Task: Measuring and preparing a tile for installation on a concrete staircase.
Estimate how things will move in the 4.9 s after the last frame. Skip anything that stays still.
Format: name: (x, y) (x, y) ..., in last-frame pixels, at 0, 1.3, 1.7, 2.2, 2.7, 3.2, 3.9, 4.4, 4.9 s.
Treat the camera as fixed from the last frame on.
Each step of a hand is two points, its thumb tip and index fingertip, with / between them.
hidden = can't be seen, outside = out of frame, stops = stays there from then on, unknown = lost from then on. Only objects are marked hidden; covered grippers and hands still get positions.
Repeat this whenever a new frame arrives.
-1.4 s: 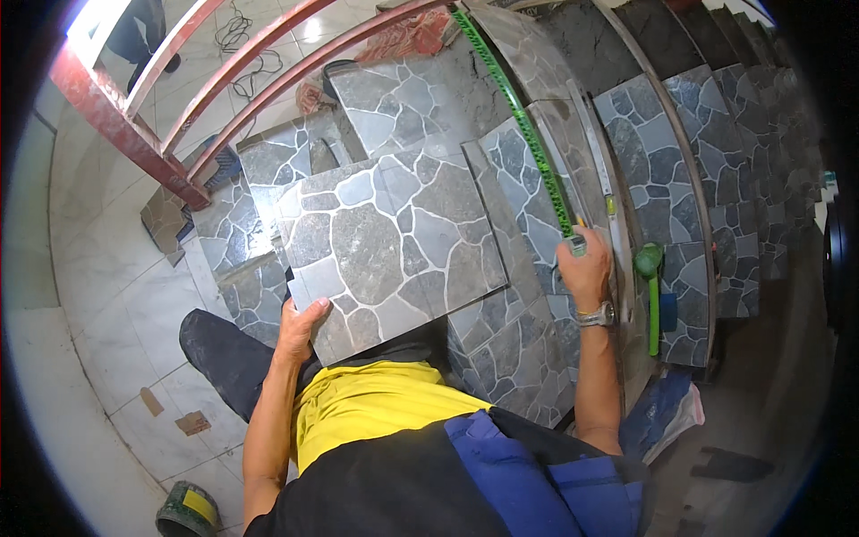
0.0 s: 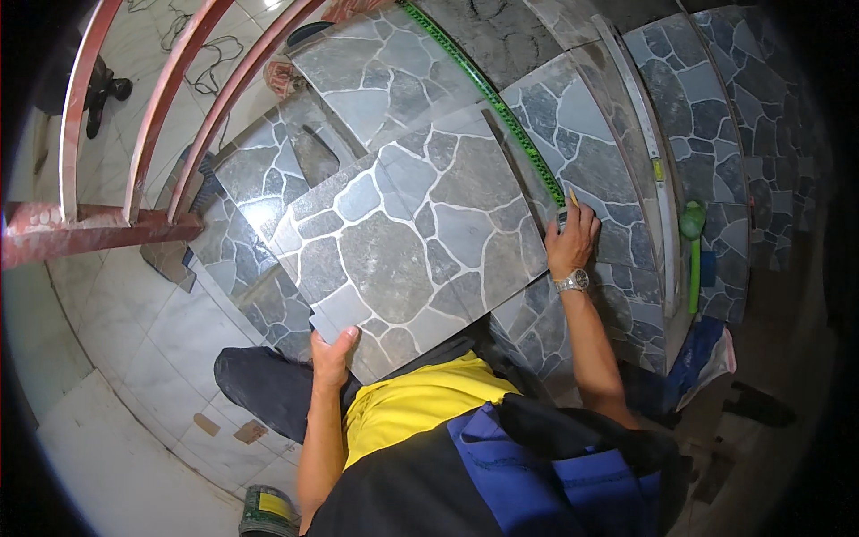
green tape measure: (564, 219) (565, 216) (565, 216) (565, 213) (563, 210) (563, 209) (578, 220) (574, 281) (533, 330)
short yellow pencil: (573, 197) (575, 195) (578, 194) (578, 194) (575, 189) (571, 187) (589, 198) (586, 258) (537, 305)
left hand: (352, 326)/(346, 310) (360, 329)/(356, 312) (360, 328)/(357, 312) (360, 326)/(358, 309) (357, 321)/(356, 303) (354, 317)/(352, 298) (351, 319)/(353, 302) (356, 311)/(357, 295) (353, 305)/(345, 286)
right hand: (557, 219)/(570, 197) (557, 216)/(569, 195) (558, 216)/(571, 195) (558, 215)/(571, 195) (556, 213)/(569, 193) (554, 211)/(567, 193) (571, 222)/(581, 202) (566, 279)/(576, 263) (525, 331)/(533, 313)

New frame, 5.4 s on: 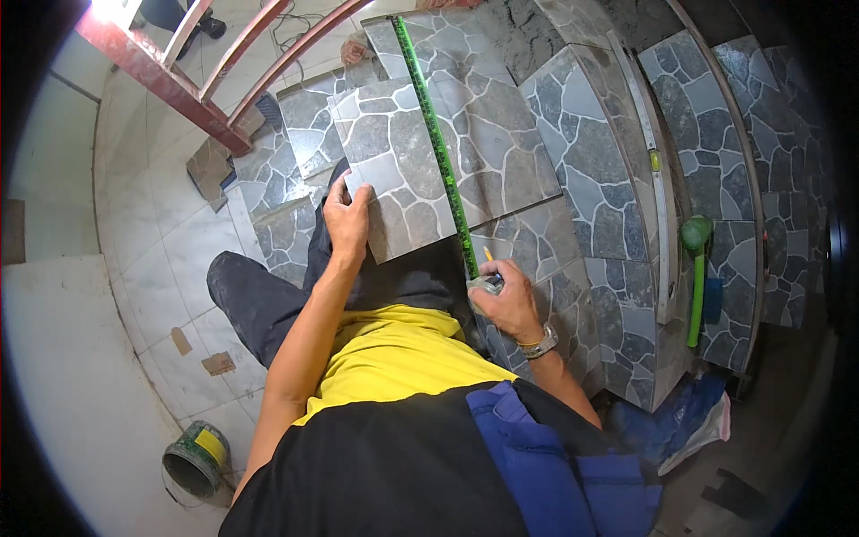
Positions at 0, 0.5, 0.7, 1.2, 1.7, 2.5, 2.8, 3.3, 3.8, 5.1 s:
gray stone-pattern tile: (447, 154) (450, 154) (450, 154) (450, 154) (451, 147) (404, 141) (427, 133) (429, 148) stops
green tape measure: (486, 282) (400, 260) (360, 265) (327, 120) (354, 99) (327, 209) (363, 212) (314, 248) (375, 313) (331, 243)
short yellow pencil: (489, 256) (409, 225) (446, 235) (468, 246) (485, 220) (506, 188) (532, 172) (499, 187) hidden (549, 190)
left hand: (365, 183)/(352, 168) (395, 232)/(405, 216) (355, 218)/(374, 220) (349, 95)/(360, 99) (358, 87)/(369, 86) (322, 174)/(323, 183) (357, 181)/(363, 186) (301, 208)/(316, 211) (384, 279)/(383, 253) (351, 226)/(347, 224)
right hand: (475, 286)/(484, 269) (394, 265)/(406, 231) (425, 273)/(431, 243) (471, 253)/(462, 258) (412, 257)/(403, 252) (491, 196)/(494, 188) (514, 179)/(520, 169) (491, 184)/(488, 172) (391, 276)/(387, 281) (531, 184)/(533, 183)

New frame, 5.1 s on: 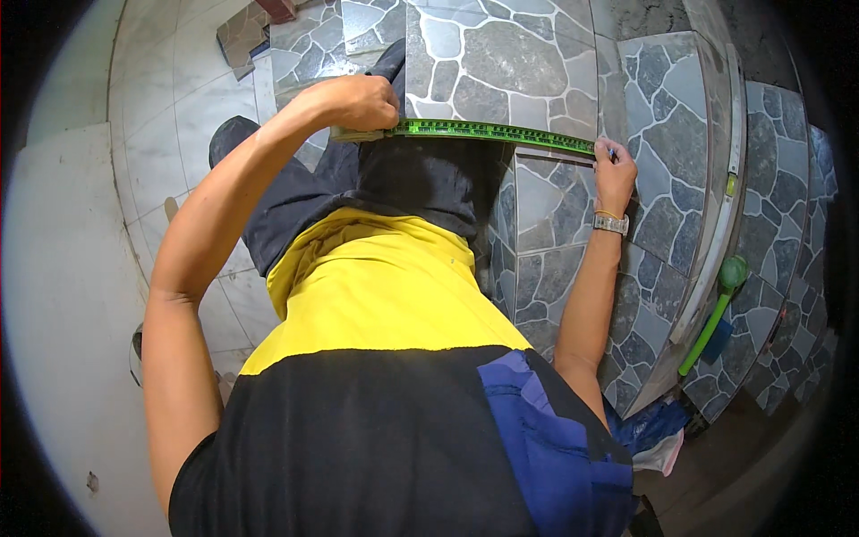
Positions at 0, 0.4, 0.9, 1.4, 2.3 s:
short yellow pencil: (612, 154) (563, 141) (457, 125) (439, 129) (434, 130)
left hand: (390, 117)/(385, 114) (394, 113)/(395, 114) (398, 101)/(394, 99) stops
right hand: (596, 140)/(598, 140) (611, 121)/(604, 117) (465, 126)/(465, 118) (449, 128)/(447, 119) (447, 130)/(444, 123)

